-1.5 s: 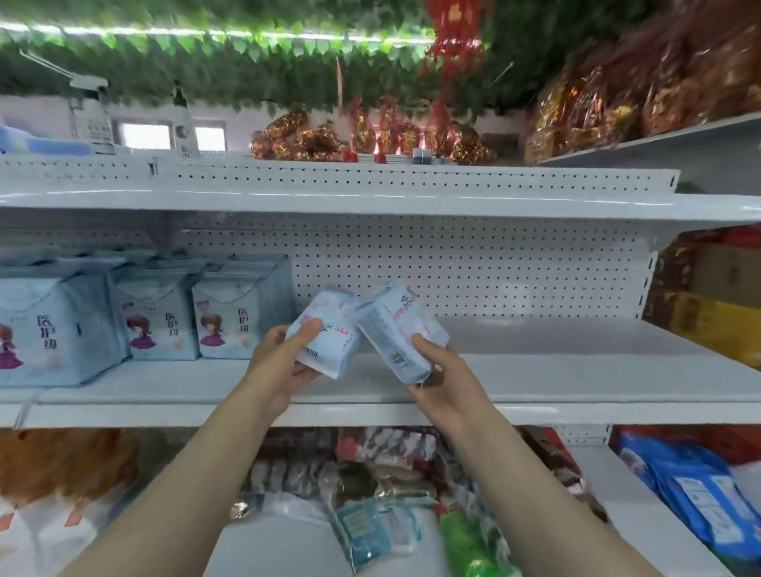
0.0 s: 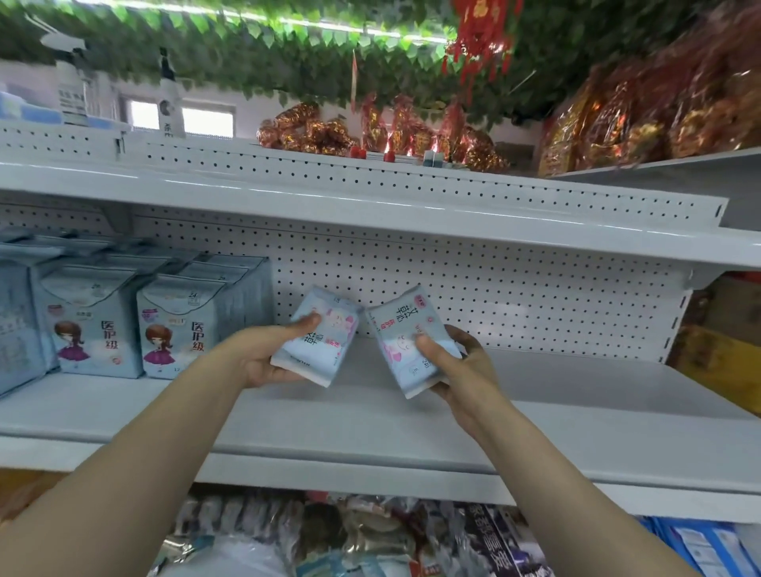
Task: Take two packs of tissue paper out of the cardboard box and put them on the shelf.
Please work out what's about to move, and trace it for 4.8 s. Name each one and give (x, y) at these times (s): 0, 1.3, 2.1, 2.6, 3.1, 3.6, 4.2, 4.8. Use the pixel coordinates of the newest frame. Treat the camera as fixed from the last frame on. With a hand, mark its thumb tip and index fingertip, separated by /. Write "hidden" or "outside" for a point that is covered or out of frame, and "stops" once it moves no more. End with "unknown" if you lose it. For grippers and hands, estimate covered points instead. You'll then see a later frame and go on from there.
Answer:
light blue tissue pack: (317, 337) (309, 325) (311, 317) (313, 320) (313, 320) hidden hidden hidden
light blue tissue pack: (413, 340) (380, 355) (372, 353) (380, 354) (328, 334) (318, 328) (309, 327) (306, 325)
left hand: (325, 323)/(321, 336) (307, 327)/(307, 304) (314, 319)/(312, 292) (329, 300)/(315, 282) (325, 327)/(323, 310) (311, 328)/(312, 301) (303, 326)/(305, 293) (296, 325)/(300, 293)
right hand: (416, 341)/(439, 330) (386, 353)/(384, 334) (386, 354)/(382, 336) (396, 356)/(390, 339) (336, 335)/(345, 315) (329, 338)/(332, 325) (319, 333)/(316, 320) (309, 332)/(317, 326)

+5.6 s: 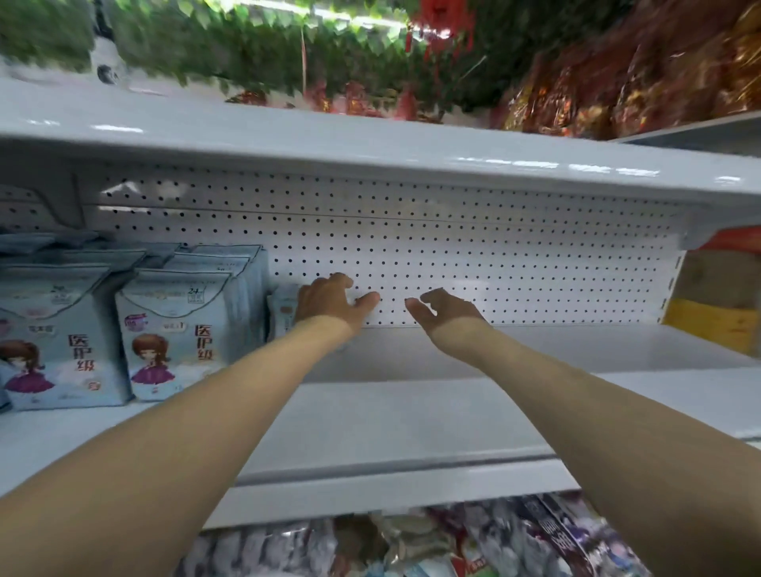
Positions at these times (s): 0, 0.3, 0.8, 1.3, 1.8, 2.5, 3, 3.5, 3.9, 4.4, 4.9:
left hand: (375, 290)/(350, 282) (483, 348)/(445, 347) outside outside outside outside outside outside outside outside outside
right hand: (410, 296)/(422, 295) (551, 350)/(550, 344) outside outside outside outside outside outside outside outside outside

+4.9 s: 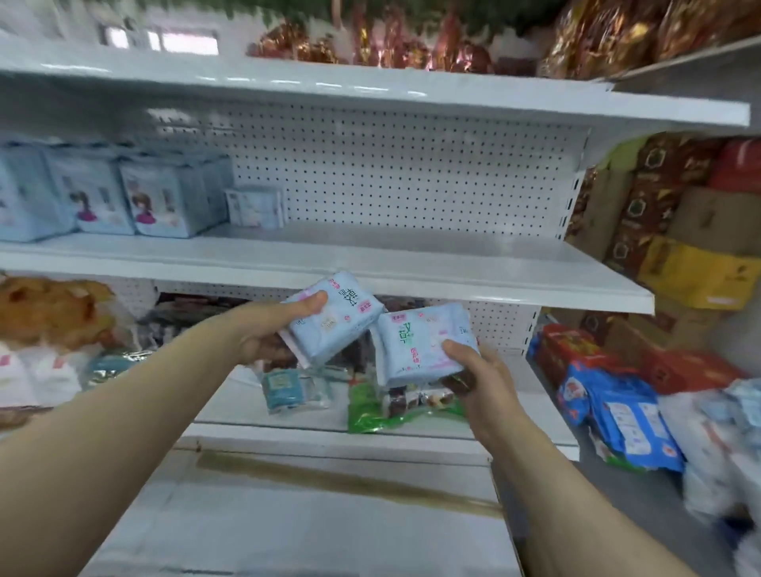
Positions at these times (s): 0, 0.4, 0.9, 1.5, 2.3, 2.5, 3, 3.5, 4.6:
light blue tissue pack: (332, 318) (213, 231) (217, 215) (220, 208) (213, 204) (208, 203) (216, 183) (201, 190) (196, 194)
light blue tissue pack: (424, 345) (332, 235) (288, 188) (295, 196) (274, 201) (272, 203) (280, 199) (282, 199) (269, 194)
left hand: (338, 299)/(321, 322) (229, 224)/(230, 239) (234, 220)/(242, 204) (233, 217)/(242, 194) (236, 219)/(241, 194) (247, 217)/(257, 194) (263, 184)/(262, 173) (226, 205)/(252, 178) (224, 215)/(233, 190)
right hand: (437, 349)/(443, 351) (339, 246)/(361, 230) (298, 196)/(322, 182) (317, 207)/(323, 194) (298, 209)/(309, 196) (298, 211)/(308, 199) (308, 207)/(317, 196) (311, 208)/(321, 198) (304, 204)/(313, 193)

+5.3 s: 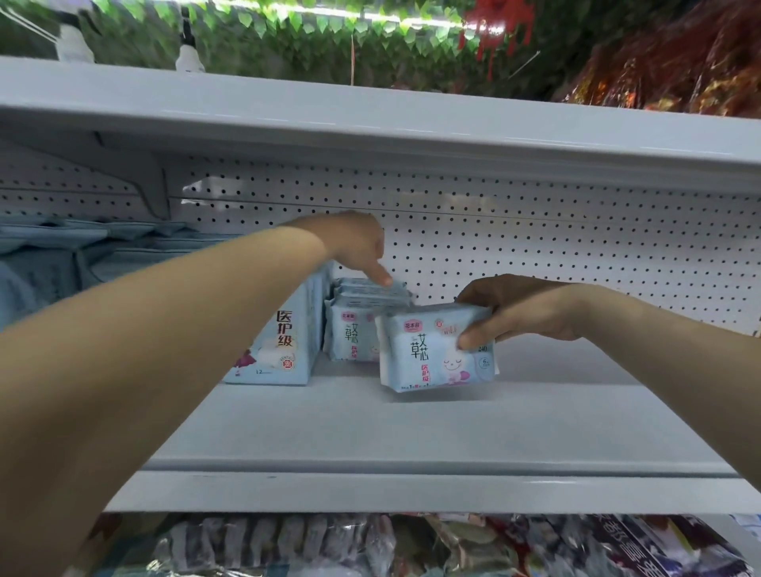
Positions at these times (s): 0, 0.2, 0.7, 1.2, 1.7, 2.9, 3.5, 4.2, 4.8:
light blue tissue pack: (436, 347) (399, 350) (370, 351) (371, 352) (339, 337) stops
left hand: (392, 282)/(373, 258) (394, 295)/(376, 276) (358, 346)/(350, 312) (357, 340)/(341, 308) (558, 323)/(512, 273) outside outside outside outside
right hand: (465, 349)/(457, 320) (425, 354)/(421, 320) (383, 355)/(396, 309) (384, 351)/(397, 303) (613, 330)/(613, 278) outside outside outside outside

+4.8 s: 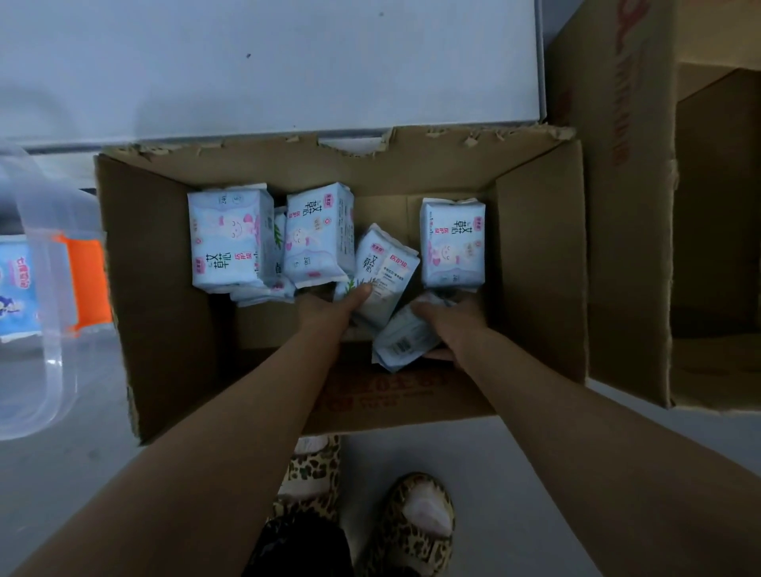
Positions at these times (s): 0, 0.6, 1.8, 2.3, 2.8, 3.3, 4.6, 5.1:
light blue tissue pack: (379, 275) (341, 342) hidden hidden hidden hidden hidden hidden
light blue tissue pack: (410, 332) (492, 380) hidden hidden hidden hidden hidden hidden
left hand: (377, 283)/(345, 285) (351, 353)/(329, 349) unknown
right hand: (412, 309)/(438, 297) (499, 381)/(528, 316) unknown

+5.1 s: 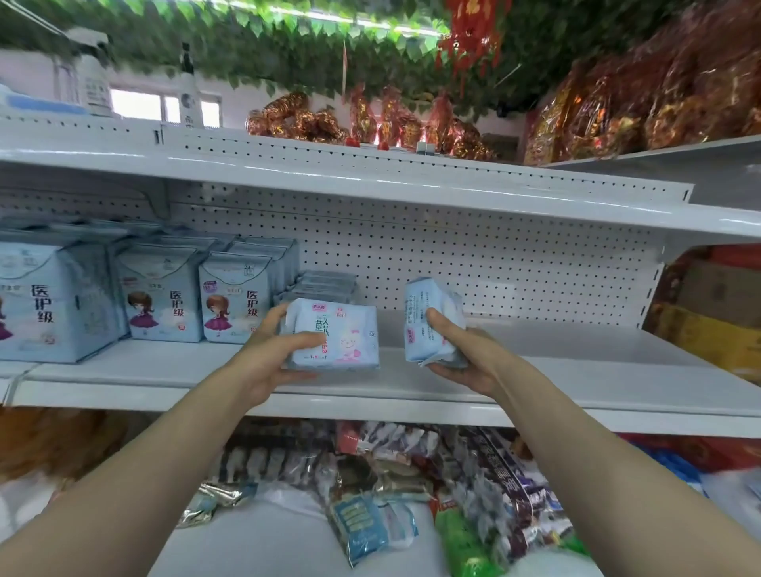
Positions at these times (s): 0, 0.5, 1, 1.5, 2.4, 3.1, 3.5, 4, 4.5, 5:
light blue tissue pack: (332, 335) (315, 349) (312, 346) (328, 350) (406, 321) (394, 304) (393, 299) (392, 298) (388, 282) (388, 282)
light blue tissue pack: (433, 321) (416, 313) (405, 315) (419, 310) (484, 306) (455, 333) (453, 331) (450, 331) (400, 314) (391, 306)
left hand: (327, 339)/(311, 307) (306, 350)/(293, 326) (309, 348)/(295, 319) (325, 358)/(326, 316) (407, 327)/(399, 296) (393, 306)/(390, 281) (391, 301)/(389, 279) (394, 299)/(384, 273) (382, 276)/(369, 253) (369, 282)/(357, 261)
right hand: (426, 315)/(420, 330) (417, 328)/(414, 318) (412, 316)/(419, 312) (426, 319)/(441, 299) (499, 314)/(499, 295) (472, 338)/(471, 315) (469, 334)/(468, 310) (466, 334)/(466, 310) (414, 315)/(417, 295) (402, 305)/(407, 287)

